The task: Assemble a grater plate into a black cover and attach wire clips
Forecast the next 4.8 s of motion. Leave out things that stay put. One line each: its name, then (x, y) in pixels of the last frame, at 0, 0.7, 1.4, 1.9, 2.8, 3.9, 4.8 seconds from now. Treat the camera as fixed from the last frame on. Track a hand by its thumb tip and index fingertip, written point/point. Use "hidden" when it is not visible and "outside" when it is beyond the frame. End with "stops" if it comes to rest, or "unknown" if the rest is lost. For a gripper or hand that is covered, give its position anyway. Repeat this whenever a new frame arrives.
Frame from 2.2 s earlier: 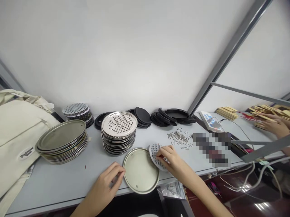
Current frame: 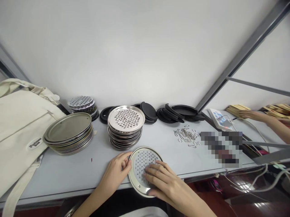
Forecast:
olive metal dish with printed underside: (146, 171) (146, 171) (146, 170) (150, 173) (152, 161) (155, 159) (155, 160)
small gray perforated disc: (147, 168) (146, 169) (147, 171) (151, 173) (152, 160) (155, 154) (154, 156)
left hand: (130, 160)/(133, 154) (130, 159)/(133, 154) (149, 171)/(161, 169) (149, 159)/(160, 158) (155, 185)/(145, 144) (154, 178)/(148, 139) (154, 179)/(146, 144)
right hand: (150, 190)/(143, 177) (146, 188)/(138, 177) (164, 166)/(163, 161) (164, 156)/(160, 155) (160, 153)/(156, 146) (163, 140)/(158, 138) (161, 142)/(155, 140)

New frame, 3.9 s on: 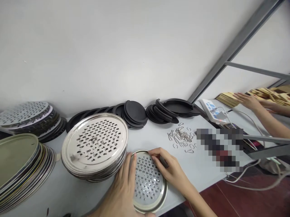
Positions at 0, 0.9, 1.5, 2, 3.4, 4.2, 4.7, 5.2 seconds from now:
left hand: (146, 212)/(135, 157) (146, 214)/(135, 159) (147, 214)/(136, 159) (148, 215)/(136, 159) (149, 216)/(136, 158) (147, 215)/(132, 155) outside/(128, 151) (141, 214)/(130, 152)
right hand: (155, 158)/(149, 155) (152, 160)/(145, 157) (153, 163)/(145, 157) (152, 162)/(144, 156) (152, 165)/(148, 155) (152, 170)/(143, 163) (138, 185)/(126, 173) (150, 202)/(138, 160)

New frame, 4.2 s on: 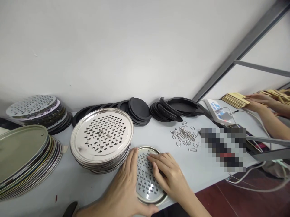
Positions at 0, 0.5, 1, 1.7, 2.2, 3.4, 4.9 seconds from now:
small gray perforated disc: (148, 175) (150, 184) (150, 184) (150, 181) (149, 180) (153, 209) (153, 209)
left hand: (149, 207)/(136, 150) (145, 210)/(132, 146) (143, 206)/(133, 147) (143, 206)/(133, 148) (145, 210)/(134, 149) (127, 216)/(139, 194) (82, 173)/(90, 170)
right hand: (155, 165)/(147, 158) (141, 178)/(131, 166) (154, 195)/(143, 155) (155, 179)/(152, 142) (156, 156)/(151, 156) (170, 150)/(167, 146) (168, 152)/(163, 151)

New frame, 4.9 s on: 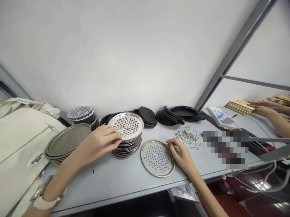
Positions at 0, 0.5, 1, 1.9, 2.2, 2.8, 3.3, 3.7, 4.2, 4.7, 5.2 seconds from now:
shiny silver grater plate: (126, 125) (125, 124) (124, 121) (123, 120) (124, 114) (174, 147) (171, 162) (159, 155) (157, 157) (158, 158) (164, 156)
left hand: (119, 140)/(121, 141) (117, 137)/(120, 138) (114, 134)/(119, 132) (114, 134)/(119, 131) (113, 130)/(118, 127) (145, 148)/(145, 151) (155, 162)/(156, 158) (147, 165)/(146, 155) (141, 165)/(141, 153) (146, 164)/(144, 155) (152, 162)/(150, 163)
right hand: (171, 144)/(168, 144) (170, 144)/(168, 144) (170, 145)/(167, 145) (139, 138)/(133, 131) (137, 138)/(133, 135) (199, 145)/(183, 140) (183, 155)/(179, 147) (170, 148)/(168, 140) (166, 151)/(165, 144) (169, 146)/(168, 144) (175, 144)/(172, 146)

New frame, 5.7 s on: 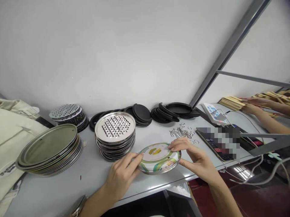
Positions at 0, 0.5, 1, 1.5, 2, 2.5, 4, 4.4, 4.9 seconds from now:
shiny silver grater plate: hidden hidden hidden hidden hidden (159, 160) (158, 157) (155, 155) (158, 155)
left hand: (137, 164)/(143, 155) (135, 161)/(142, 155) (141, 164)/(146, 152) (148, 168)/(155, 158) (145, 164)/(151, 157) (146, 161)/(146, 155) (152, 156)/(149, 150) (151, 154)/(147, 152) (144, 156)/(141, 168)
right hand: (176, 160)/(173, 153) (168, 164)/(164, 157) (168, 169)/(158, 160) (163, 174)/(156, 159) (170, 171)/(165, 159) (177, 161)/(172, 154) (164, 138)/(161, 143) (165, 157)/(162, 143) (166, 145)/(169, 139)

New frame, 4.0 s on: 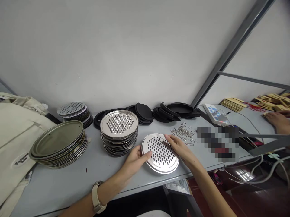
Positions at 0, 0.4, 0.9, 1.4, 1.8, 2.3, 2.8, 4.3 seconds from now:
left hand: (154, 151)/(151, 147) (153, 149)/(149, 148) (146, 152)/(143, 163) (162, 163)/(165, 146) (158, 161)/(163, 147) (158, 161)/(163, 147) (158, 161)/(163, 147) (155, 161)/(160, 146)
right hand: (165, 135)/(163, 140) (167, 152)/(164, 140) (167, 142)/(170, 137) (170, 145)/(166, 140) (192, 136)/(186, 140) (174, 155)/(166, 147) (168, 158)/(161, 150) (186, 103)/(191, 100)

